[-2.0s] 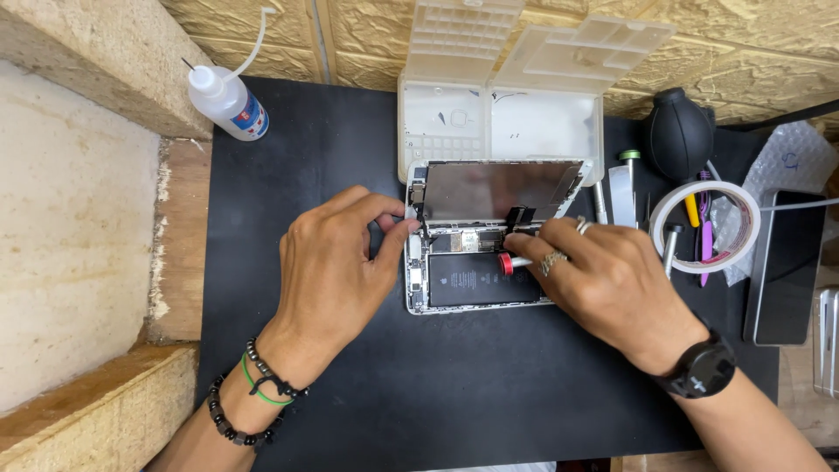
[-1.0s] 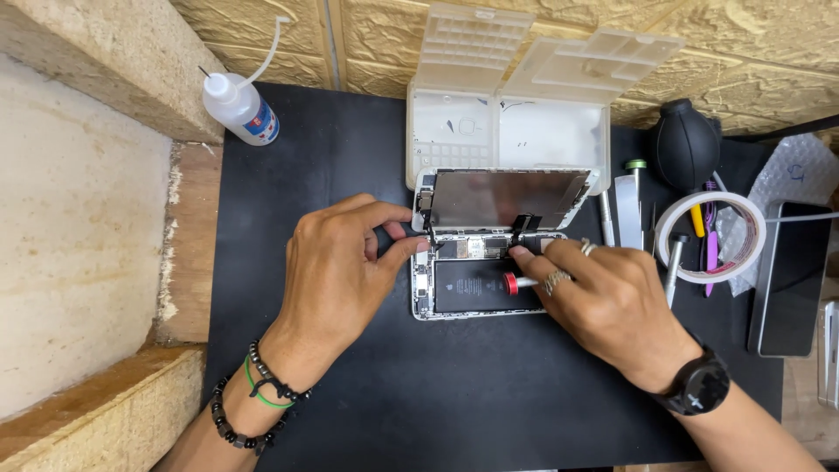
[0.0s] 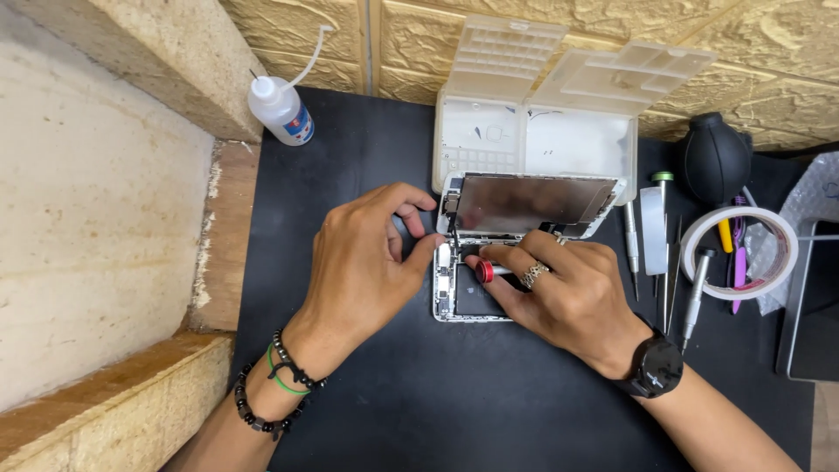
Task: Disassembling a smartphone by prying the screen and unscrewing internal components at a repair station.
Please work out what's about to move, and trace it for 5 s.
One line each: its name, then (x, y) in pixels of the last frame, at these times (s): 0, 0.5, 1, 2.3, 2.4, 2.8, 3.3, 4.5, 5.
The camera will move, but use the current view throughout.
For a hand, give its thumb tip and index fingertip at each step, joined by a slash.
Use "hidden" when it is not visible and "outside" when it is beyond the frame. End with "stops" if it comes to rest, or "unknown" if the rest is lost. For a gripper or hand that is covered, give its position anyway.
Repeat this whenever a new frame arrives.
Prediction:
red-capped precision screwdriver: (502, 270) (504, 268) (572, 282) (474, 300) (473, 298) (466, 297) (463, 292) (485, 293) (643, 206)
open phone body with battery: (480, 288) (496, 282) (512, 281) (469, 285) (468, 285) (465, 285) (462, 285) (474, 282) (507, 279)
left hand: (435, 239)/(431, 216) (434, 249)/(438, 247) (419, 246)/(452, 256) (425, 252)/(426, 248) (425, 252)/(426, 248) (427, 250)/(427, 252) (427, 249)/(425, 253) (427, 245)/(423, 235) (438, 217)/(429, 216)
right hand: (478, 262)/(488, 256) (479, 251)/(491, 242) (542, 273)/(558, 261) (473, 261)/(467, 255) (473, 266)/(466, 258) (460, 277)/(472, 257) (453, 280)/(471, 250) (467, 278)/(486, 264) (612, 201)/(627, 172)

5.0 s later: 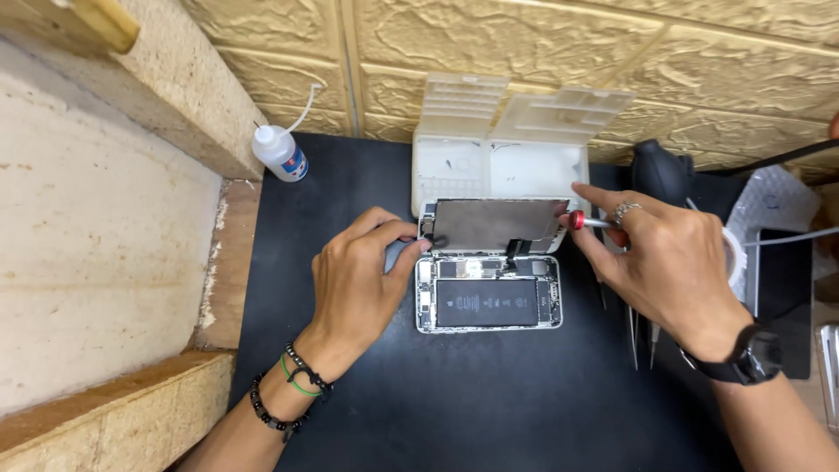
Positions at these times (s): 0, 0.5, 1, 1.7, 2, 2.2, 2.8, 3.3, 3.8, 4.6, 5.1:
red-capped precision screwdriver: (599, 223) (630, 214) (623, 218) (615, 200) (577, 247) (549, 254) (540, 262) (529, 268) (524, 287) stops
right hand: (573, 220)/(584, 195) (581, 223)/(588, 218) (575, 234)/(582, 221) (569, 201)/(574, 197) (527, 271)/(553, 232) (508, 263)/(532, 236) (508, 260)/(530, 253) (520, 255)/(523, 254) (517, 270)/(520, 269) (519, 276)/(517, 272) (516, 272)/(511, 272)

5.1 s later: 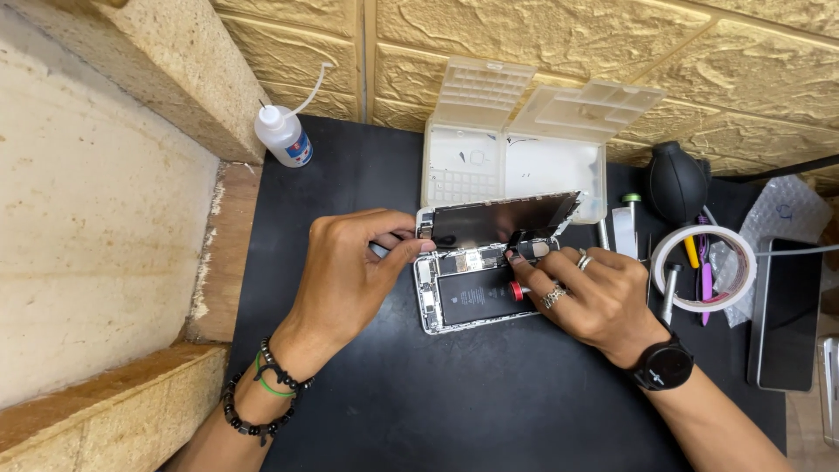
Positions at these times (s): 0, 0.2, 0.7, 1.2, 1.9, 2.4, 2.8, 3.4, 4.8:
red-capped precision screwdriver: (527, 290) (538, 285) (607, 223) (621, 170) (327, 192) (306, 198) (366, 199) (707, 271) (647, 255)
white-framed phone screen assembly: (498, 222) (498, 221) (492, 227) (469, 230) (313, 307) (315, 309) (318, 302) stops
open phone body with battery: (488, 288) (487, 289) (487, 294) (487, 294) (487, 294) (487, 294) (487, 294) (493, 284) (516, 304)
left hand: (418, 242)/(422, 234) (420, 244)/(422, 234) (427, 242)/(427, 232) (394, 269)/(389, 245) (329, 391)/(274, 364) (334, 393)/(245, 356) (340, 404)/(246, 360) (457, 332)/(439, 263) (466, 341)/(463, 271)
right hand: (526, 271)/(519, 269) (529, 274)/(528, 266) (564, 222)/(575, 194) (561, 184)/(563, 171) (302, 236)/(308, 228) (287, 241)/(287, 229) (320, 239)/(355, 235) (710, 277)/(700, 208) (625, 259)/(711, 239)

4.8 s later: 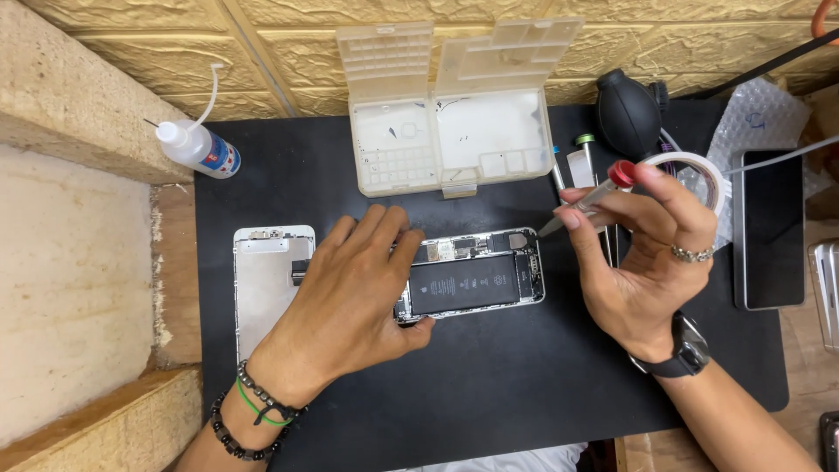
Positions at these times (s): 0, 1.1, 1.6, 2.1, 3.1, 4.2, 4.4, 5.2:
red-capped precision screwdriver: (585, 201) (570, 211) (573, 213) (569, 208) (581, 201) (537, 220) stops
right hand: (567, 208)/(641, 173) (547, 217)/(623, 202) (549, 216)/(622, 200) (542, 214)/(619, 193) (560, 205)/(638, 193) (515, 230)/(576, 211) (512, 230)/(562, 219) (522, 229)/(578, 206)

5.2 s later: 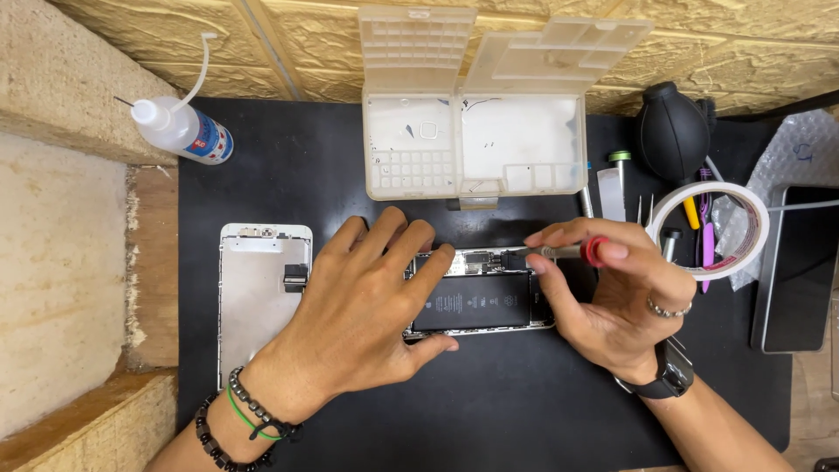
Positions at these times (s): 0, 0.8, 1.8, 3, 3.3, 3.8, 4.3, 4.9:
red-capped precision screwdriver: (557, 252) (563, 244) (565, 241) (585, 190) (590, 192) (607, 252) (577, 271) (570, 275)
left hand: (456, 347)/(441, 253) (455, 345)/(439, 253) (457, 345)/(439, 253) (522, 352)/(495, 219) (522, 349)/(496, 220) (509, 353)/(487, 230) (468, 342)/(468, 247) (467, 341)/(467, 248)
right hand: (538, 259)/(612, 249) (539, 260)/(614, 244) (538, 247)/(621, 244) (555, 198)/(654, 169) (562, 198)/(665, 173) (567, 242)/(682, 245) (541, 269)/(642, 279) (532, 278)/(619, 276)

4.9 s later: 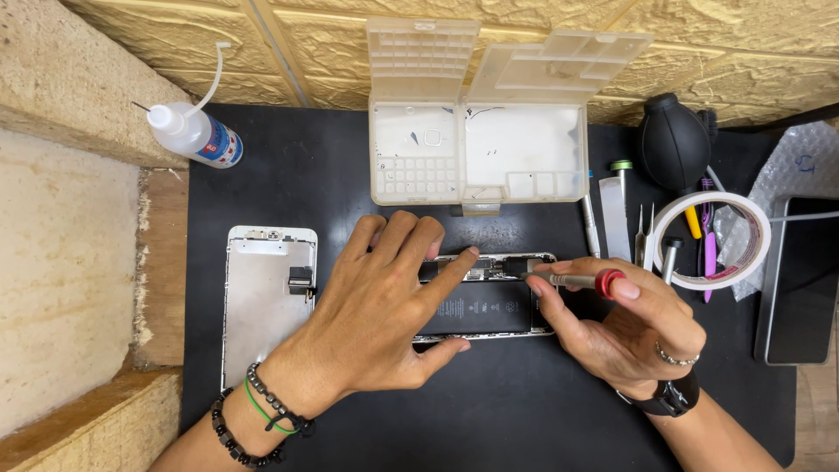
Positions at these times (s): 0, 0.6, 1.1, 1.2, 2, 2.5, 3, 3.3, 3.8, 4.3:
red-capped precision screwdriver: (572, 281) (564, 291) (569, 283) (571, 283) (618, 259) (576, 280) (570, 281) (554, 289) (563, 293) (566, 280)
left hand: (470, 345)/(470, 253) (470, 348)/(462, 249) (466, 351)/(446, 259) stops
right hand: (534, 283)/(620, 282) (529, 289)/(602, 298) (533, 283)/(613, 275) (533, 285)/(616, 274) (582, 250)/(688, 263) (541, 279)/(631, 285) (535, 282)/(616, 278) (526, 296)/(595, 301) (531, 301)/(595, 297) (532, 282)/(621, 286)

